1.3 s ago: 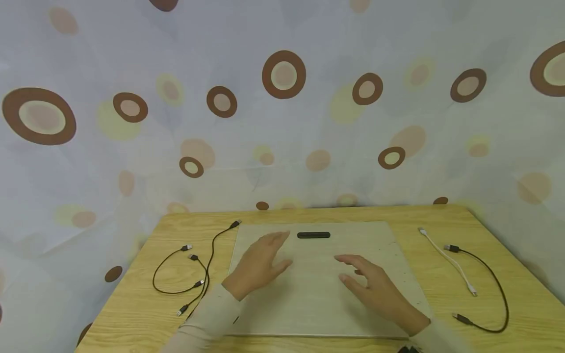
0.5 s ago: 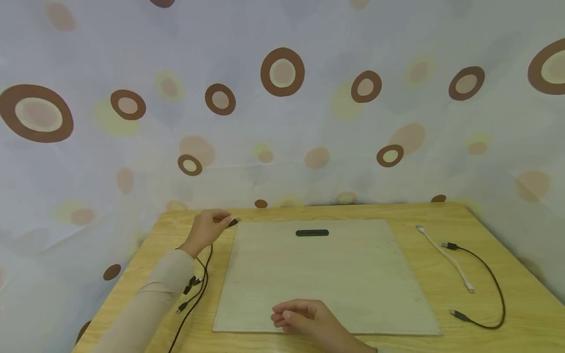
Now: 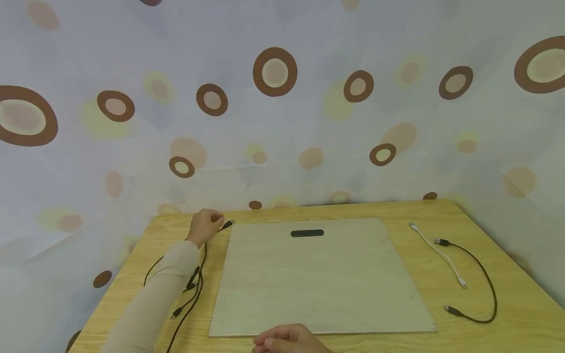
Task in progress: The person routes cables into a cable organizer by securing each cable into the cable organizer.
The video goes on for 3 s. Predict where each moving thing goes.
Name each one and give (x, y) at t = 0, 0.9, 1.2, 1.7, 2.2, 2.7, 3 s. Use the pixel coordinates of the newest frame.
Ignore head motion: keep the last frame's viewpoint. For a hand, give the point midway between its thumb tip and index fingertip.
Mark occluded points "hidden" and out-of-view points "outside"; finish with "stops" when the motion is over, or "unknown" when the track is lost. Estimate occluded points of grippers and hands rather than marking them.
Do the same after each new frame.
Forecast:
long black USB cable: (201, 281) (210, 267) (212, 268) (212, 268) (202, 279) stops
left hand: (233, 216) (229, 225) (230, 227) (230, 227) (230, 220) (214, 207) (203, 204)
right hand: (267, 335) (269, 334) (272, 329) (275, 325) (277, 323) (280, 324) (282, 324)

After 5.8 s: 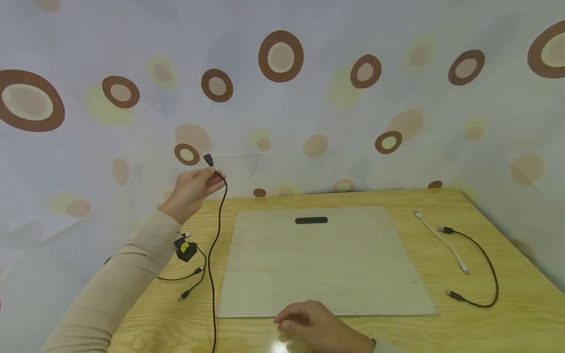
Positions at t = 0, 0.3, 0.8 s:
long black USB cable: (209, 260) (221, 250) (231, 238)
left hand: (226, 170) (232, 154) (229, 135)
right hand: (285, 318) (293, 313) (297, 310)

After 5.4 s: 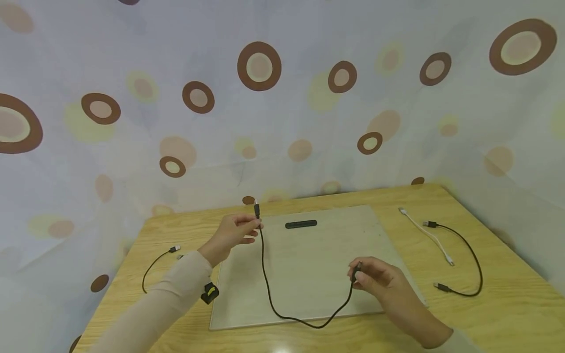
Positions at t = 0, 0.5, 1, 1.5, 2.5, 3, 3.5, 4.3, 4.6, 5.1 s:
long black USB cable: (282, 317) (301, 312) (315, 303) (320, 301) (322, 292) stops
left hand: (268, 220) (281, 215) (286, 214) (293, 217) (296, 220) (297, 222) (296, 223) stops
right hand: (356, 267) (376, 254) (395, 249) (397, 247) (394, 244) (395, 245) (395, 245) (386, 244) (384, 242) (381, 239)

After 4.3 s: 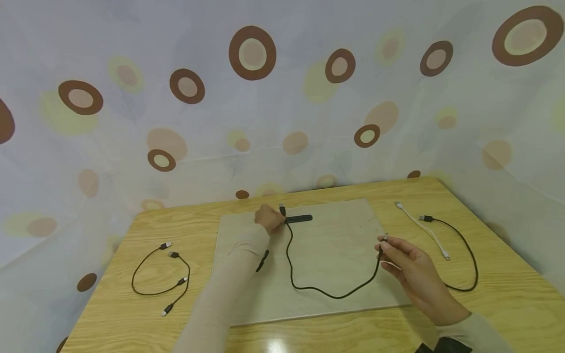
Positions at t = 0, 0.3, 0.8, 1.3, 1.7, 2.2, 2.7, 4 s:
left hand: (290, 218) (289, 218) (287, 217) (287, 215) (289, 214) (289, 216) (286, 227) (286, 244)
right hand: (384, 240) (381, 238) (378, 235) (374, 234) (371, 230) (364, 230) (357, 221) (361, 219)

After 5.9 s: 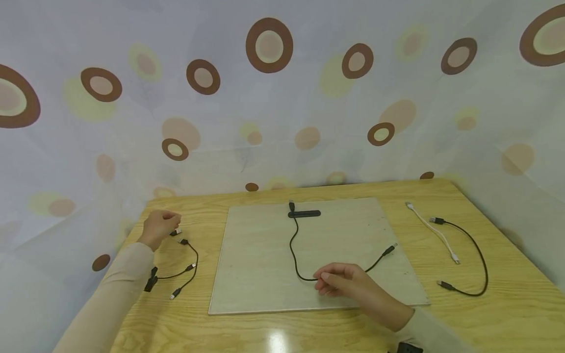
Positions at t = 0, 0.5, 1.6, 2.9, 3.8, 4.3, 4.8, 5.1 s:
medium black USB cable: (161, 277) (161, 277) (161, 278) (158, 282) (138, 283) (136, 281) (139, 269) hidden
left hand: (192, 215) (180, 227) (178, 232) (174, 235) (170, 227) (161, 214) (161, 204) (169, 199)
right hand: (323, 272) (316, 280) (319, 283) stops

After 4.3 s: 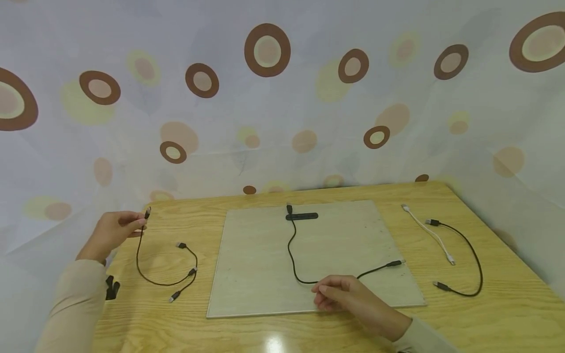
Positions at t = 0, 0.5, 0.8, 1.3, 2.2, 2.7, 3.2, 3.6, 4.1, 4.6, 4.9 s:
medium black USB cable: (144, 277) (156, 260) (168, 253) (194, 246) (228, 244) (235, 250) (240, 259) (243, 267) (258, 275) (282, 259) (294, 253)
left hand: (159, 217) (159, 207) (167, 202) (188, 198) (220, 192) (226, 193) (231, 199) (241, 206) (261, 216) (276, 216) (284, 209)
right hand: (322, 285) (320, 285) (319, 287) (317, 288) (303, 269) (291, 266) (294, 267) (302, 271) (319, 268) (340, 268) (350, 267)

